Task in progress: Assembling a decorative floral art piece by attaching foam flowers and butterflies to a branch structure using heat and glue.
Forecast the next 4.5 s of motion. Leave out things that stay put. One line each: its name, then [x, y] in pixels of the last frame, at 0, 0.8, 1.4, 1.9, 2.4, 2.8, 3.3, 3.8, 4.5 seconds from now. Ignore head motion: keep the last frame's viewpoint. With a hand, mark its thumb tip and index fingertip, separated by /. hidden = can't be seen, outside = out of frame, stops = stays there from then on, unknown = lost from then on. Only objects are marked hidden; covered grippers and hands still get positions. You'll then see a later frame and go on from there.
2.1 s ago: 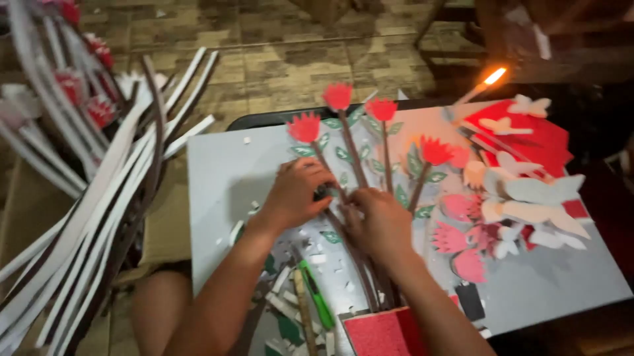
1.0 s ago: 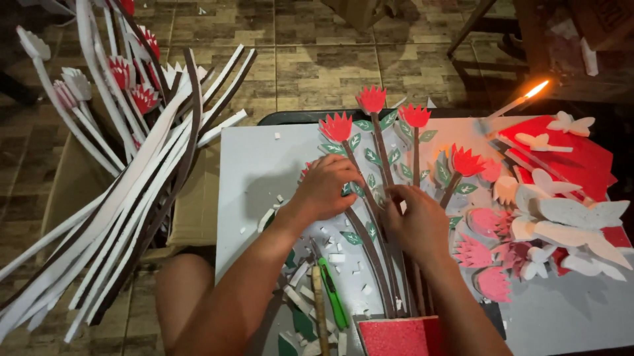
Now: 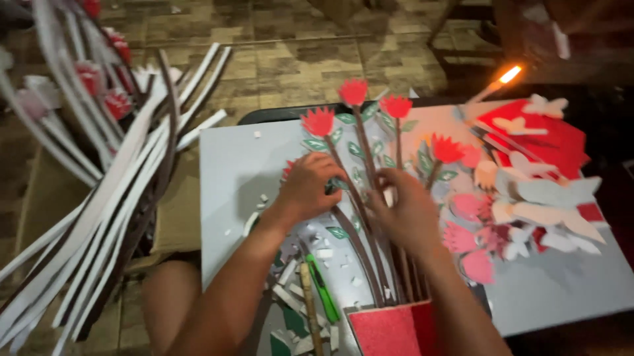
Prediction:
translucent glue stick: [389, 196] [441, 236] [493, 252] [498, 215] [509, 183] [516, 169] [523, 138] [518, 88] [515, 84]
right hand: [372, 193]/[379, 174] [443, 261]/[450, 243] [492, 267]/[480, 241] [496, 234]/[497, 231] [505, 202]/[492, 187] [509, 188]/[508, 182] [522, 152]/[525, 149] [524, 101]/[521, 99] [524, 103]/[519, 99]

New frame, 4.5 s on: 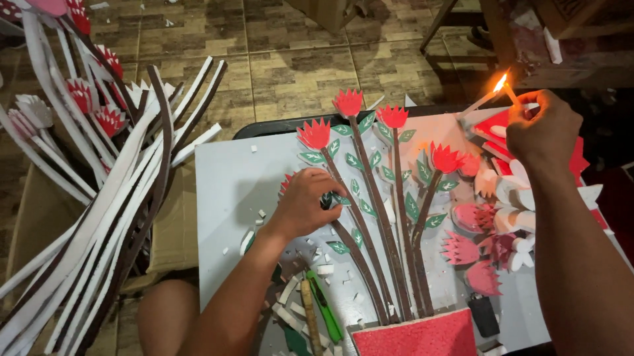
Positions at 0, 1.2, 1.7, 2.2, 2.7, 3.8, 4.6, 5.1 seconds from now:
translucent glue stick: [511, 95] [403, 190] [379, 207] [377, 207] [394, 207] [363, 213] stops
green foam leaf with white veins: [334, 200] [350, 197] [358, 204] [358, 206] [354, 205] [335, 202] stops
left hand: [341, 205]/[343, 200] [351, 203]/[353, 195] [355, 208]/[356, 196] [352, 211]/[356, 200] [348, 211]/[353, 200] [343, 208]/[346, 197] stops
right hand: [522, 113]/[516, 110] [410, 204]/[404, 193] [390, 219]/[385, 207] [390, 217]/[384, 206] [400, 218]/[393, 200] [357, 221]/[363, 202] stops

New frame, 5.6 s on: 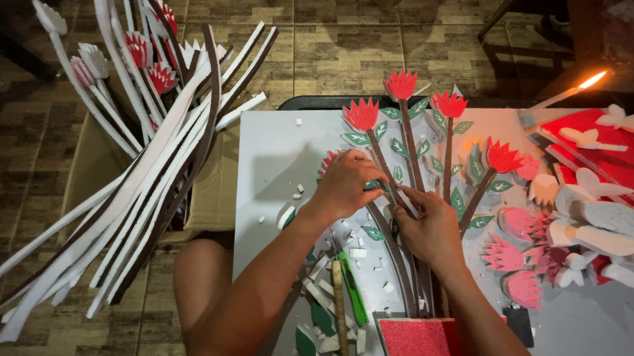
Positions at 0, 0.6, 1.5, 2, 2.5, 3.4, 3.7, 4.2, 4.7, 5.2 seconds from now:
translucent glue stick: [406, 203] [405, 204] [410, 203] [409, 163] [439, 162] [449, 178] [450, 179] [447, 173] [537, 139] [591, 99]
small green foam leaf with white veins: [398, 174] [398, 174] [398, 174] [402, 168] [407, 162] [418, 180] [419, 181] [416, 175] [409, 161] [410, 167]
left hand: [382, 192]/[384, 183] [382, 193]/[383, 181] [384, 192]/[384, 179] [374, 169]/[372, 164] [386, 169]/[386, 164] [372, 176]/[377, 168] [370, 177]/[374, 168] [411, 187]/[406, 171] [411, 175]/[418, 154] [414, 171]/[415, 163]
right hand: [399, 213]/[401, 190] [398, 213]/[400, 189] [402, 207]/[408, 188] [400, 169]/[403, 170] [407, 170]/[410, 172] [415, 180]/[416, 188] [418, 180]/[419, 190] [421, 181]/[421, 190] [526, 147]/[511, 151] [597, 114]/[585, 115]

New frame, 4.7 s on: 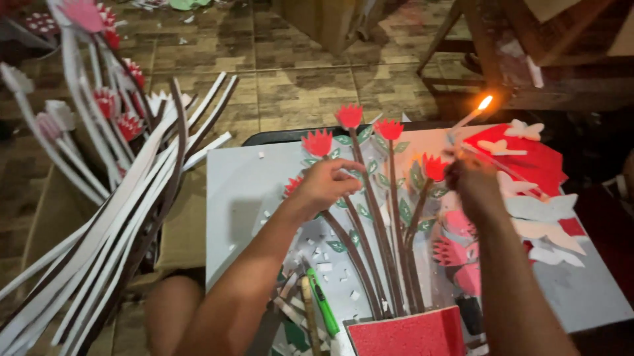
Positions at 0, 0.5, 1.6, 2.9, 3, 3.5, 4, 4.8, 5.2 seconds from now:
translucent glue stick: [458, 150] [491, 117] [492, 115] [386, 198] [386, 198] [402, 181] [379, 175] [364, 176] [363, 177]
small green foam leaf with white veins: [357, 177] [358, 182] [353, 174] [365, 184] [365, 184] [362, 188] [361, 189] [356, 195] [355, 194]
left hand: [358, 188]/[363, 171] [360, 185]/[361, 179] [353, 176]/[353, 170] [361, 182]/[359, 176] [360, 183]/[358, 177] [357, 187]/[349, 177] [359, 192]/[359, 182] [336, 212]/[344, 191] [336, 210]/[342, 192]
right hand: [451, 158]/[441, 162] [497, 127]/[490, 129] [501, 123]/[494, 128] [385, 197]/[382, 195] [385, 198]/[382, 198] [406, 191]/[399, 191] [364, 193]/[361, 184] [360, 190]/[360, 187] [361, 192]/[361, 181]

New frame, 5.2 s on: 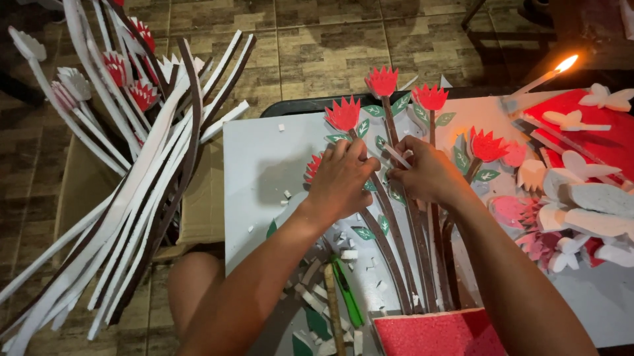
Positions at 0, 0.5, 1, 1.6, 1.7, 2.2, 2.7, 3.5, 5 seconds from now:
translucent glue stick: [396, 156] [396, 158] [403, 158] [398, 161] [397, 163] [396, 162] [394, 163] [423, 156] [567, 85]
left hand: [363, 192]/[371, 172] [366, 194]/[370, 174] [364, 194]/[367, 175] [364, 195]/[366, 176] [365, 196]/[367, 177] [366, 195]/[370, 175] [366, 196]/[370, 176] [366, 196]/[369, 175] [386, 190]/[388, 195]
right hand: [393, 173]/[394, 160] [389, 178]/[393, 164] [391, 177]/[389, 170] [394, 180]/[389, 170] [393, 186]/[390, 171] [390, 189]/[388, 172] [393, 189]/[386, 175] [408, 175]/[404, 163] [583, 106]/[561, 100]

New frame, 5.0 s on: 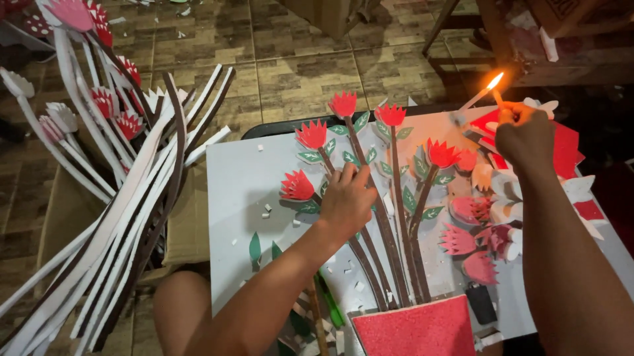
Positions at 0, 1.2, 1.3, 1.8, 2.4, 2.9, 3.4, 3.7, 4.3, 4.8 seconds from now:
translucent glue stick: [498, 100] [436, 180] [416, 201] [394, 208] [396, 207] [417, 202] [384, 211] stops
left hand: [358, 199]/[360, 203] [364, 203]/[362, 196] [363, 200]/[366, 193] [364, 203]/[368, 194] [366, 203]/[372, 195] [359, 204]/[359, 200] stops
right hand: [512, 116]/[496, 112] [439, 183]/[428, 179] [420, 206]/[413, 200] [399, 218]/[396, 210] [407, 217]/[399, 208] [407, 215]/[409, 204] [374, 222]/[385, 208] stops

